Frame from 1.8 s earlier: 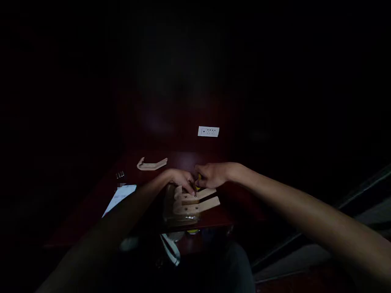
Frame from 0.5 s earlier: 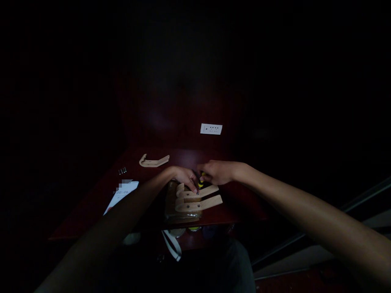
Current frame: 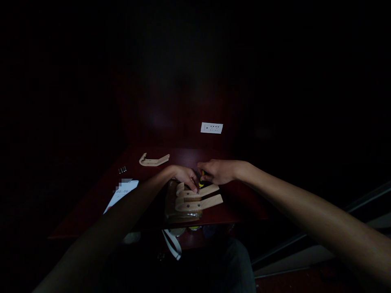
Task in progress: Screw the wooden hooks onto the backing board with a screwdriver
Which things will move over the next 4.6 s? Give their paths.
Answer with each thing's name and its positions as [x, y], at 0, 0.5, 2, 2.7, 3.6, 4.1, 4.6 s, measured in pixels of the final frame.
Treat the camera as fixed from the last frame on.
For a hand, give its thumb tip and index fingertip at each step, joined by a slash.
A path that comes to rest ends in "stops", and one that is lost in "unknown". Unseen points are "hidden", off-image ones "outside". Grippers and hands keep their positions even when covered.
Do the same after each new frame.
right hand: [203, 180]/[200, 177] [204, 180]/[201, 176] [200, 178]/[205, 176] [198, 171]/[195, 172] [200, 171]/[196, 172] [198, 174]/[197, 175] [202, 173]/[196, 171]

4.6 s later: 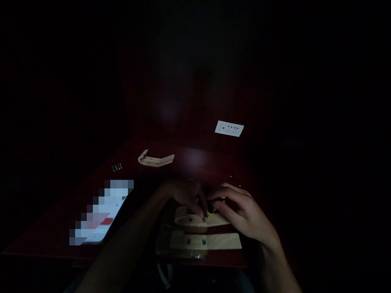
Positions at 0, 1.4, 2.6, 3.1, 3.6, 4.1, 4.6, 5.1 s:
yellow and black screwdriver: [213, 207] [211, 213] [213, 216] [209, 211] [209, 213] [210, 213] stops
right hand: [218, 205]/[208, 200] [220, 214]/[215, 198] [220, 218]/[218, 215] [213, 212]/[214, 212] [213, 209]/[212, 206] [215, 214]/[215, 211] [215, 215]/[213, 209] [217, 217]/[213, 210]

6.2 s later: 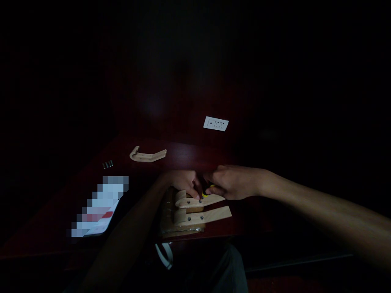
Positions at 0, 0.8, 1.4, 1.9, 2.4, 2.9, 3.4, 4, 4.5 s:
right hand: [211, 192]/[209, 189] [208, 196]/[207, 185] [208, 186]/[207, 182] [209, 185]/[212, 184] [207, 183]/[209, 175] [206, 182]/[214, 178] [207, 183]/[213, 178] [210, 185]/[212, 183] [210, 186]/[212, 183]

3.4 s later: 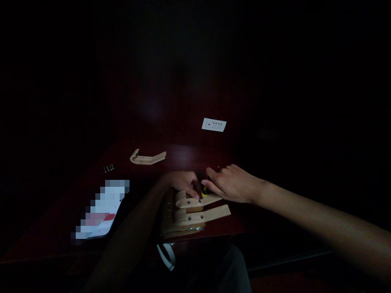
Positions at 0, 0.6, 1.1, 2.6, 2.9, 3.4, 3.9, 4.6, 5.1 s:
right hand: [206, 184]/[212, 179] [209, 186]/[211, 183] [209, 187]/[212, 184] [210, 189]/[209, 186] [208, 188]/[211, 186] [207, 188]/[213, 182] [207, 189]/[213, 183] [208, 189]/[209, 186] [208, 189]/[207, 185]

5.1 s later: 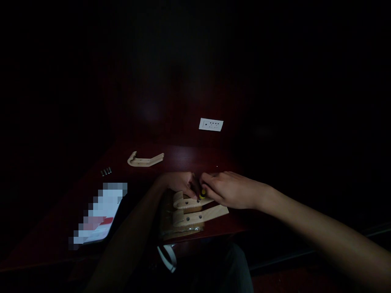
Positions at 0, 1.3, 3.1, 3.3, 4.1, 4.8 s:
left hand: [196, 200]/[200, 198] [196, 199]/[199, 198] [191, 211]/[196, 199] [192, 209]/[194, 200] [202, 204]/[195, 203] [196, 194]/[194, 198]
right hand: [205, 190]/[204, 186] [199, 185]/[210, 184] [200, 184]/[208, 177] unknown

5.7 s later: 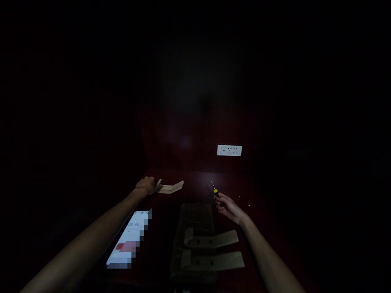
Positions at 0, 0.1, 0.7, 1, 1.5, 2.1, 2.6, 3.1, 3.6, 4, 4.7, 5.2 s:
yellow and black screwdriver: [216, 193] [220, 192] [226, 195] [229, 195] [236, 201] [238, 211] stops
curved wooden hook: [170, 190] [170, 189] [184, 188] [202, 198] [206, 209] [206, 222] [208, 224] stops
left hand: [163, 185]/[153, 187] [163, 186]/[155, 186] [172, 185]/[164, 186] [190, 195]/[179, 195] [190, 207]/[190, 198] [188, 221]/[191, 208] [187, 223]/[191, 212] [186, 225]/[191, 214] [185, 226]/[189, 216] [184, 227]/[189, 216] stops
right hand: [217, 199]/[217, 197] [217, 197]/[219, 199] [218, 194]/[213, 194] [222, 193]/[215, 199] [225, 202]/[221, 205] [227, 211]/[220, 214] [229, 214]/[224, 220] [229, 214]/[222, 221] [231, 213]/[223, 222] [231, 212]/[223, 221] [232, 212]/[220, 218] [232, 211]/[220, 218]

